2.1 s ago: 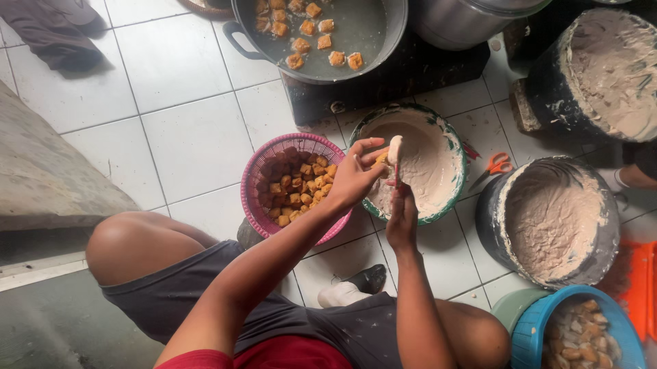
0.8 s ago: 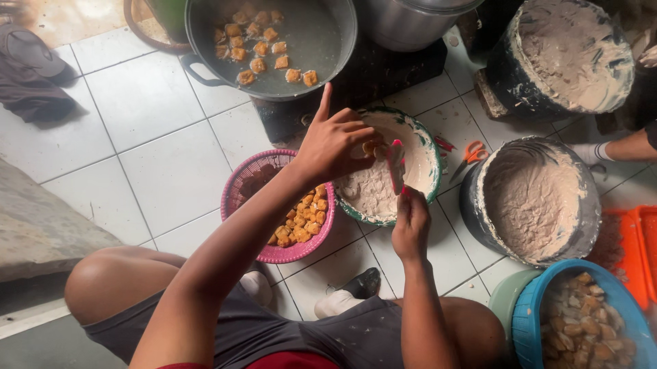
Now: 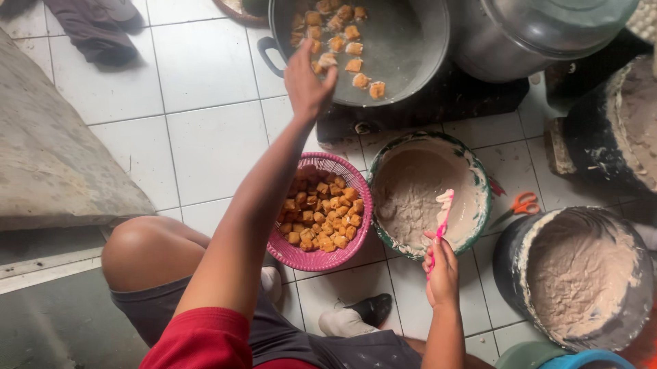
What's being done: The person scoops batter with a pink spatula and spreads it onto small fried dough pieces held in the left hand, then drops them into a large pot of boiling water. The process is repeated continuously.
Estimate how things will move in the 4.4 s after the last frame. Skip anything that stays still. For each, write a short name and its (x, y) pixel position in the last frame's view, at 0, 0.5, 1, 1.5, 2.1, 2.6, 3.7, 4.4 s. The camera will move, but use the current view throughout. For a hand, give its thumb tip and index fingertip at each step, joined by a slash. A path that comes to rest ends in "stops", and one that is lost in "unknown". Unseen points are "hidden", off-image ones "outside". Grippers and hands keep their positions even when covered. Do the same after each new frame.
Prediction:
pink spatula: (441, 228) (410, 234) (405, 215) (433, 224) (431, 219) (451, 219) (447, 224) (431, 221)
fried dough piece: hidden hidden hidden hidden (389, 209) (417, 221) (437, 203) (357, 157)
left hand: (331, 66)/(310, 36) (315, 191)/(314, 180) (302, 211)/(306, 191) (304, 195)/(308, 184) (383, 214)/(389, 202) (406, 223)/(414, 214) (419, 208)/(429, 184) (366, 163)/(353, 143)
right hand: (437, 241)/(426, 233) (416, 246)/(416, 239) (408, 227)/(401, 223) (432, 232)/(425, 232) (409, 227)/(412, 225) (426, 227)/(424, 224) (446, 238)/(444, 226) (433, 240)/(433, 229)

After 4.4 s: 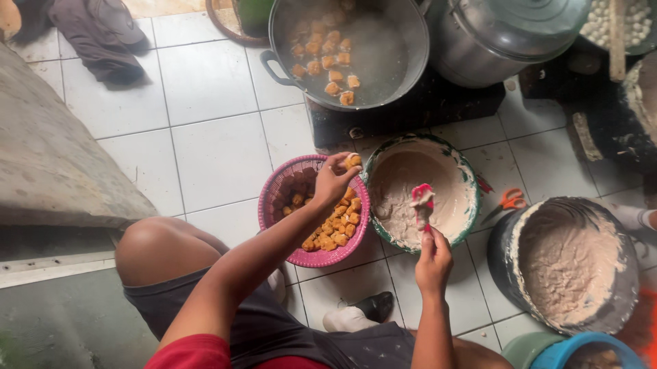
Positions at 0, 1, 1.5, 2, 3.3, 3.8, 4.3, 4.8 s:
pink spatula: (425, 217) (396, 230) (410, 213) (416, 208) (423, 207) (422, 207) (432, 211) (445, 213)
fried dough piece: hidden hidden hidden (392, 215) (411, 188) (414, 192) (424, 188) (440, 159)
left hand: (361, 167)/(348, 150) (304, 194)/(305, 176) (341, 187)/(341, 180) (386, 212)/(392, 209) (405, 190)/(401, 188) (416, 202)/(420, 180) (427, 199)/(427, 174) (435, 159)/(447, 143)
right hand: (427, 235)/(427, 225) (403, 237)/(402, 234) (405, 226)/(404, 230) (394, 224)/(396, 220) (421, 224)/(403, 217) (421, 224)/(408, 218) (432, 229)/(431, 219) (447, 232)/(447, 223)

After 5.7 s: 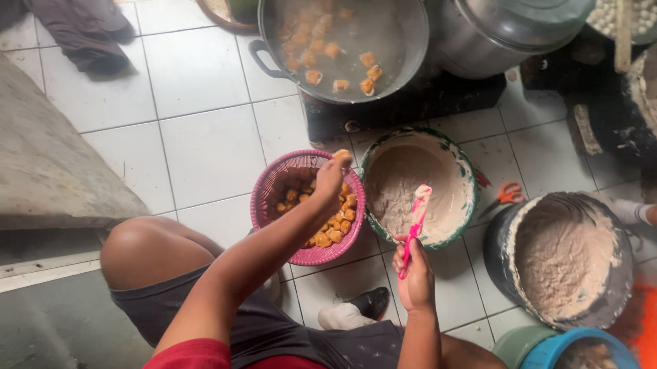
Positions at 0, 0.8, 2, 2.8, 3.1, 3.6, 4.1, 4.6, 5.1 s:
pink spatula: (415, 227) (397, 222) (418, 207) (423, 207) (412, 208) (424, 208) (439, 206) (418, 199) (363, 204)
fried dough piece: hidden hidden (390, 210) (387, 189) (399, 186) (405, 185) (396, 160) (407, 171) (357, 158)
left hand: (347, 160)/(349, 163) (291, 195)/(288, 185) (389, 212)/(391, 208) (388, 186)/(388, 192) (401, 199)/(405, 183) (406, 200)/(413, 171) (393, 172)/(402, 153) (401, 183)/(406, 163) (363, 167)/(362, 151)
right hand: (415, 241)/(398, 238) (407, 230)/(406, 228) (393, 219)/(398, 215) (419, 221)/(399, 220) (412, 225)/(397, 218) (425, 222)/(428, 214) (441, 223)/(438, 214) (421, 221)/(406, 221) (364, 218)/(352, 213)

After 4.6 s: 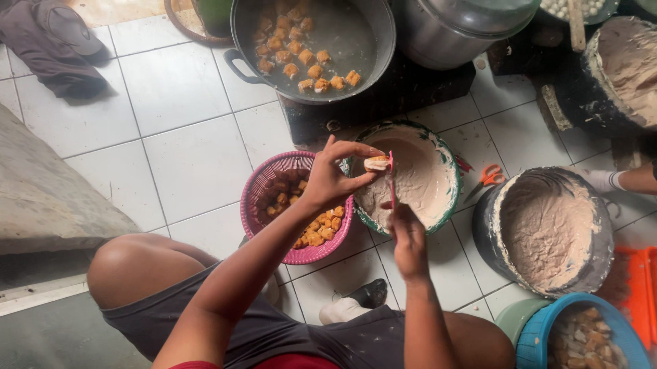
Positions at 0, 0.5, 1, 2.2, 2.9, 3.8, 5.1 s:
pink spatula: (392, 190) (343, 201) (389, 204) (386, 206) (400, 202) (396, 197) (395, 174)
fried dough piece: (377, 163) (330, 157) (287, 56) hidden hidden hidden hidden
fried dough piece: hidden hidden hidden hidden (374, 210) (373, 171) (375, 138)
left hand: (373, 176)/(375, 156) (337, 165)/(335, 150) (304, 79)/(288, 56) (293, 197)/(291, 189) (365, 210)/(375, 195) (376, 176)/(373, 173) (375, 133)/(382, 122)
right hand: (398, 210)/(384, 212) (345, 215)/(333, 211) (391, 216)/(377, 217) (381, 217)/(380, 214) (379, 212)/(378, 211) (397, 206)/(377, 206) (400, 190)/(403, 180)

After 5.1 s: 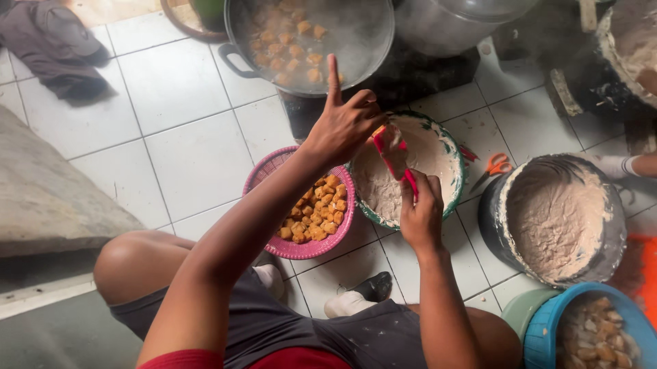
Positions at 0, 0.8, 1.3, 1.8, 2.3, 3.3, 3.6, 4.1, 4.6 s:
pink spatula: (400, 166) (385, 189) (401, 191) (377, 203) (408, 154) (409, 167) (416, 163) (415, 165) (425, 165)
fried dough piece: (379, 130) (305, 99) hidden hidden hidden hidden hidden hidden hidden
fried dough piece: hidden hidden hidden hidden (375, 158) (384, 145) (392, 146) (398, 150) (402, 139)
left hand: (379, 125)/(385, 114) (309, 95)/(312, 108) (316, 174)/(311, 166) (303, 204)/(297, 200) (380, 157)/(379, 149) (389, 145)/(383, 146) (395, 146)/(388, 147) (404, 157)/(406, 133) (407, 155)/(409, 138)
right hand: (405, 182)/(408, 172) (384, 199)/(372, 196) (404, 205)/(405, 199) (386, 212)/(383, 208) (388, 170)/(391, 169) (411, 179)/(389, 176) (415, 178)/(399, 172) (416, 178)/(410, 171) (428, 178)/(433, 167)

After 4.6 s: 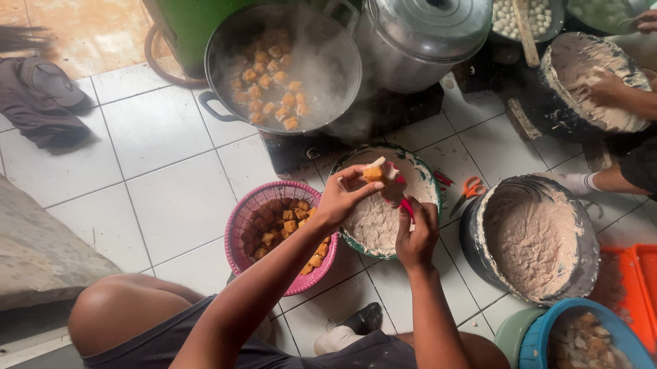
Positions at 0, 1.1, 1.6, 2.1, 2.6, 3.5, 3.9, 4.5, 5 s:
pink spatula: (399, 196) (383, 209) (379, 226) (370, 240) (368, 204) (391, 212) (394, 213) (388, 220) (399, 215)
fried dough piece: (375, 172) (297, 168) hidden hidden hidden hidden hidden hidden hidden
fried dough piece: hidden hidden hidden hidden (334, 215) (369, 230) (372, 234) (360, 196) (385, 198)
left hand: (380, 187)/(382, 171) (306, 167)/(304, 174) (281, 200)/(275, 195) (300, 232)/(288, 222) (331, 210)/(335, 224) (371, 228)/(366, 230) (373, 224)/(369, 231) (368, 196)/(361, 203) (375, 214)/(381, 184)
right hand: (403, 208)/(407, 197) (386, 224)/(375, 222) (383, 237)/(384, 233) (381, 243)/(373, 241) (352, 227)/(360, 219) (379, 221)/(373, 226) (382, 222)/(376, 228) (394, 229)/(372, 232) (401, 226)/(397, 219)

